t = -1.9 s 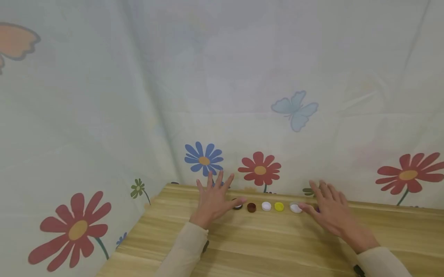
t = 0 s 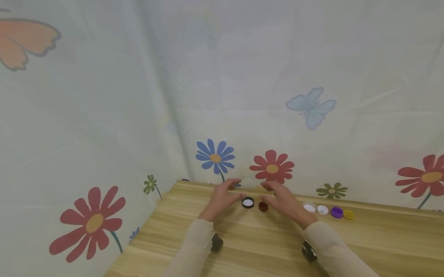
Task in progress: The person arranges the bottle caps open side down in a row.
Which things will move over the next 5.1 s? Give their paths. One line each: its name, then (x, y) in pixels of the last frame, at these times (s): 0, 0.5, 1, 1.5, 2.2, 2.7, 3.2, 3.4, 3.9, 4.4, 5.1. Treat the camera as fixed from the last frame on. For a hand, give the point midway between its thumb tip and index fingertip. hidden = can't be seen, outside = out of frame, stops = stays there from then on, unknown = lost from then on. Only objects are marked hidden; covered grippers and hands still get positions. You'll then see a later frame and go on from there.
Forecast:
black bottle cap with white liner: (248, 202) (248, 202) (248, 202) (248, 202) (247, 202) (246, 199) (245, 197) (245, 196) (248, 192) stops
left hand: (238, 187) (238, 191) (241, 197) (241, 199) (240, 200) (240, 198) (239, 196) (240, 195) (240, 191) (242, 189) (244, 187)
right hand: (255, 189) (248, 193) (246, 194) (244, 197) (244, 199) (244, 197) (244, 195) (244, 193) (247, 190) (248, 189) (250, 187)

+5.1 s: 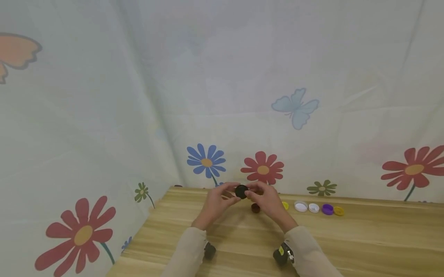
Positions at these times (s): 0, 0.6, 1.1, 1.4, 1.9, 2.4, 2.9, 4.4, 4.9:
black bottle cap with white liner: (241, 192) (239, 195) (238, 197) (237, 200) (236, 206) (236, 210) (235, 214) (232, 221) (232, 222)
left hand: (235, 190) (235, 194) (233, 196) (232, 199) (232, 205) (231, 211) (231, 215) (229, 220) (238, 204)
right hand: (241, 189) (239, 190) (237, 195) (236, 198) (234, 205) (234, 210) (234, 215) (233, 219) (240, 205)

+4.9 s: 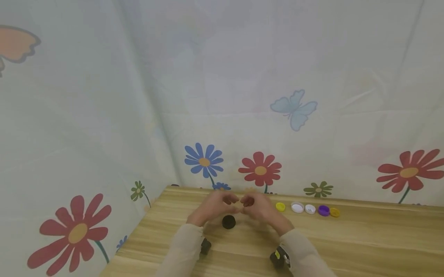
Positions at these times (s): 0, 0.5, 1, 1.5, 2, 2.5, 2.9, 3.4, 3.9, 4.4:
reddish-brown bottle cap: (252, 209) (252, 209) (252, 208) (251, 207) (250, 206) stops
left hand: (235, 204) (238, 200) (243, 204) (244, 207) (244, 206) (244, 201) stops
right hand: (237, 205) (247, 201) (250, 203) (249, 207) (248, 204) (248, 200) (248, 199) (248, 198) (247, 199) (247, 202)

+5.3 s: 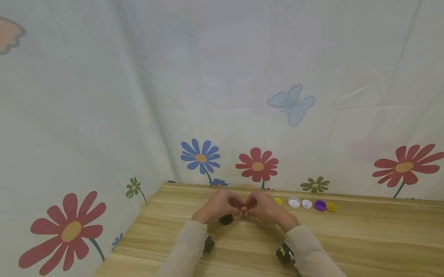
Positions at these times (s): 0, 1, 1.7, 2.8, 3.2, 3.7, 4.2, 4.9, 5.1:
reddish-brown bottle cap: (243, 209) (242, 216) stops
left hand: (239, 208) (236, 216) (236, 217) (250, 197) (253, 197) (257, 201) (256, 203) (252, 202) (252, 201)
right hand: (241, 209) (239, 216) (239, 217) (256, 202) (259, 198) (260, 203) (259, 204) (256, 202) (257, 201)

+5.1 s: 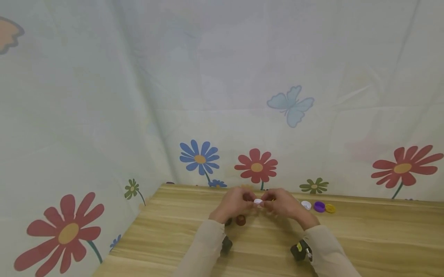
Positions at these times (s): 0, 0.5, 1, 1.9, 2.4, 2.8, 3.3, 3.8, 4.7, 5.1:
white bottle cap with red print: (258, 202) (259, 203) (260, 205) (258, 215) (258, 218) (258, 220) stops
left hand: (251, 202) (253, 201) (254, 204) (252, 216) (251, 219) (251, 220) (254, 213) (260, 198) (267, 201) (267, 203)
right hand: (256, 203) (257, 202) (256, 203) (255, 215) (255, 219) (255, 220) (260, 214) (268, 201) (273, 203) (271, 204)

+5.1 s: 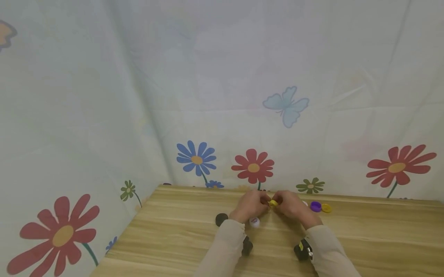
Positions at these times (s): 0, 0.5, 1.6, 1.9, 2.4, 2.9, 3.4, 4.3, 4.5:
bright yellow bottle cap: (273, 203) (273, 202) (269, 204) (270, 210) (271, 218) (271, 221) stops
left hand: (264, 203) (265, 201) (263, 205) (264, 211) (264, 217) (263, 219) (263, 220) (271, 202) (274, 198)
right hand: (268, 204) (269, 202) (266, 204) (267, 210) (269, 217) (269, 220) (269, 222) (277, 209) (281, 206)

